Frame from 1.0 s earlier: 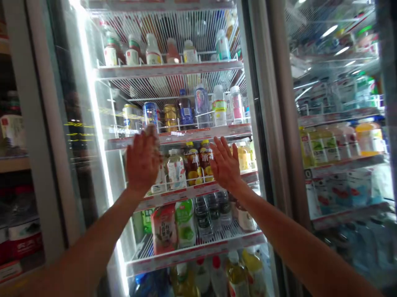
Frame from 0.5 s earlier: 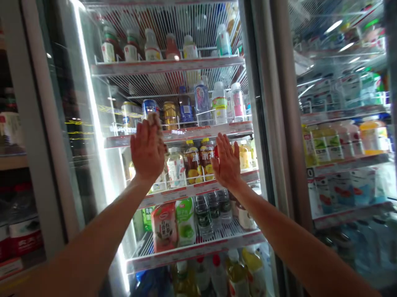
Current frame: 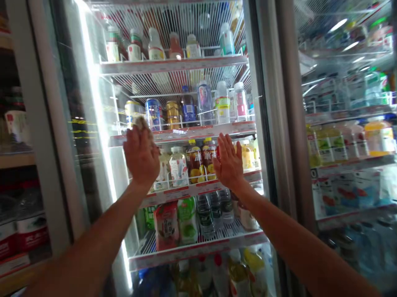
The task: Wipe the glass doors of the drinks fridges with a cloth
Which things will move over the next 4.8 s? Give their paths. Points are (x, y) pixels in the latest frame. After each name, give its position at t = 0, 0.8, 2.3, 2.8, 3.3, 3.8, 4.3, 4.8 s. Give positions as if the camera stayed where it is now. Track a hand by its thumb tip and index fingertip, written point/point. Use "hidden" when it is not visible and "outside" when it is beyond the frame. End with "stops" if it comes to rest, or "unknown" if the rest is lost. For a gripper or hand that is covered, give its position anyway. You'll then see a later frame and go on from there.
small beige cleaning cloth: (143, 130) (102, 145) (153, 138) (197, 145) (177, 132) (145, 128) (157, 132) (189, 140)
left hand: (163, 151)/(158, 132) (127, 158)/(113, 145) (157, 160)/(153, 142) (188, 162)/(194, 146) (180, 150)/(180, 134) (163, 148)/(156, 130) (165, 152)/(158, 135) (180, 177)/(162, 153)
right hand: (214, 158)/(219, 136) (215, 158)/(216, 137) (215, 158)/(214, 139) (217, 158)/(216, 139) (217, 158)/(217, 138) (216, 159)/(216, 139) (217, 159)/(214, 139) (174, 163)/(172, 147)

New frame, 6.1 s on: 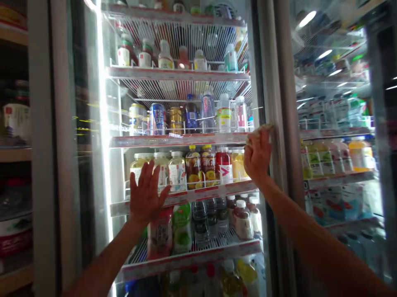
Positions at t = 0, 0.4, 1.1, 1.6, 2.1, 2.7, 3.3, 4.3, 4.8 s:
small beige cleaning cloth: (261, 134) (256, 129) (212, 138) (207, 138) (208, 132) (234, 119) (225, 148) (202, 167) (190, 177)
right hand: (240, 148)/(238, 137) (237, 147)/(236, 134) (209, 160)/(202, 150) (207, 161)/(199, 152) (202, 159)/(195, 148) (216, 150)/(211, 139) (218, 171)/(214, 158) unknown

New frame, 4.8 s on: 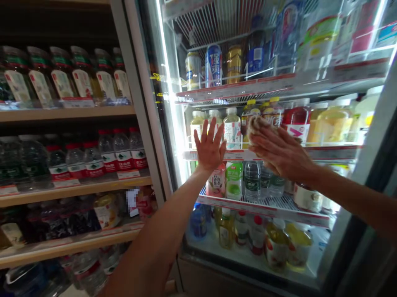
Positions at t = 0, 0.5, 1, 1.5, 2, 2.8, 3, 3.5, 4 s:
small beige cleaning cloth: (255, 128) (276, 59) (241, 128) (187, 122) (233, 113) (214, 105) (229, 113) (186, 115) (199, 123)
left hand: (224, 141)/(223, 123) (210, 162)/(209, 146) (253, 134)/(235, 112) (202, 126)/(188, 113) (233, 127)/(229, 105) (225, 121)/(216, 98) (231, 131)/(234, 109) (207, 127)/(196, 108) (215, 138)/(207, 119)
right hand: (267, 142)/(255, 130) (255, 104)/(247, 90) (262, 147)/(252, 133) (290, 127)/(285, 107) (293, 128)/(287, 106) (292, 127)/(286, 106) (294, 127)/(287, 106) (293, 127)/(286, 105) (291, 127)/(285, 105)

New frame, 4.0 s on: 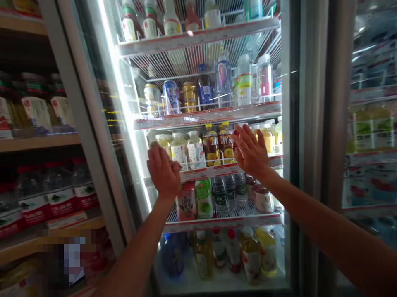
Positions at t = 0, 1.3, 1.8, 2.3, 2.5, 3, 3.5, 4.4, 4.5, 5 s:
small beige cleaning cloth: (159, 152) (182, 169) (193, 170) (146, 166) (200, 167) (169, 162) (161, 157) (169, 153) (179, 156) (197, 169)
left hand: (177, 164)/(166, 148) (190, 185)/(183, 170) (196, 186)/(197, 172) (173, 176)/(161, 162) (197, 182)/(197, 166) (186, 178)/(180, 161) (183, 170)/(171, 155) (177, 181)/(165, 166) (180, 184)/(168, 169) unknown
right hand: (235, 149)/(228, 134) (231, 165)/(229, 148) (231, 166)/(229, 148) (231, 166)/(230, 149) (232, 166)/(230, 148) (231, 166)/(231, 150) (232, 166)/(231, 150) (178, 170)/(169, 157) (195, 171)/(186, 159) (210, 185)/(201, 177)

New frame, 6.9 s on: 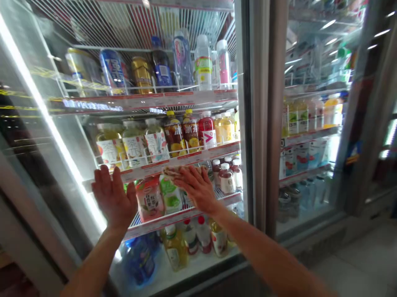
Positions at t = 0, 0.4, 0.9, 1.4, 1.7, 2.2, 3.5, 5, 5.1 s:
small beige cleaning cloth: (172, 174) (210, 158) (233, 176) (180, 197) (169, 164) (158, 200) (165, 160) (159, 158) (197, 122)
left hand: (134, 184)/(116, 167) (135, 183)/(117, 167) (136, 184)/(118, 168) (145, 200)/(131, 186) (145, 201)/(132, 189) (143, 203)/(132, 190) (141, 203)/(132, 191) (152, 179)/(134, 163) (151, 179)/(133, 164)
right hand: (193, 182)/(182, 172) (213, 174)/(207, 161) (235, 188)/(227, 179) (196, 198)/(182, 194) (182, 185)/(169, 175) (176, 201)/(162, 198) (184, 172)/(169, 163) (182, 164)/(165, 154) (195, 147)/(189, 128)

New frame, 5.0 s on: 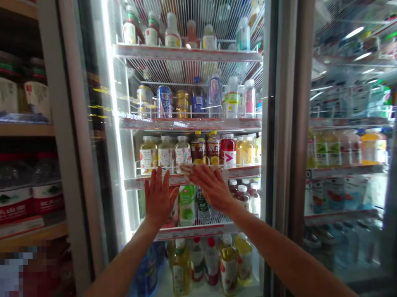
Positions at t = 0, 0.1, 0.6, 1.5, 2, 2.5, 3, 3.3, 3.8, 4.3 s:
small beige cleaning cloth: (188, 170) (224, 144) (212, 143) (178, 143) (178, 145) (170, 153) (129, 149) (176, 157) (137, 142) (129, 144)
left hand: (178, 187)/(170, 171) (178, 188)/(169, 172) (180, 184)/(174, 168) (183, 156)/(180, 142) (173, 161)/(176, 144) (168, 166)/(169, 150) (151, 159)/(145, 143) (177, 171)/(182, 156) (157, 157)/(151, 141) (151, 154)/(139, 138)
right hand: (205, 179)/(194, 168) (219, 165)/(217, 149) (214, 160)/(218, 142) (226, 159)/(227, 142) stops

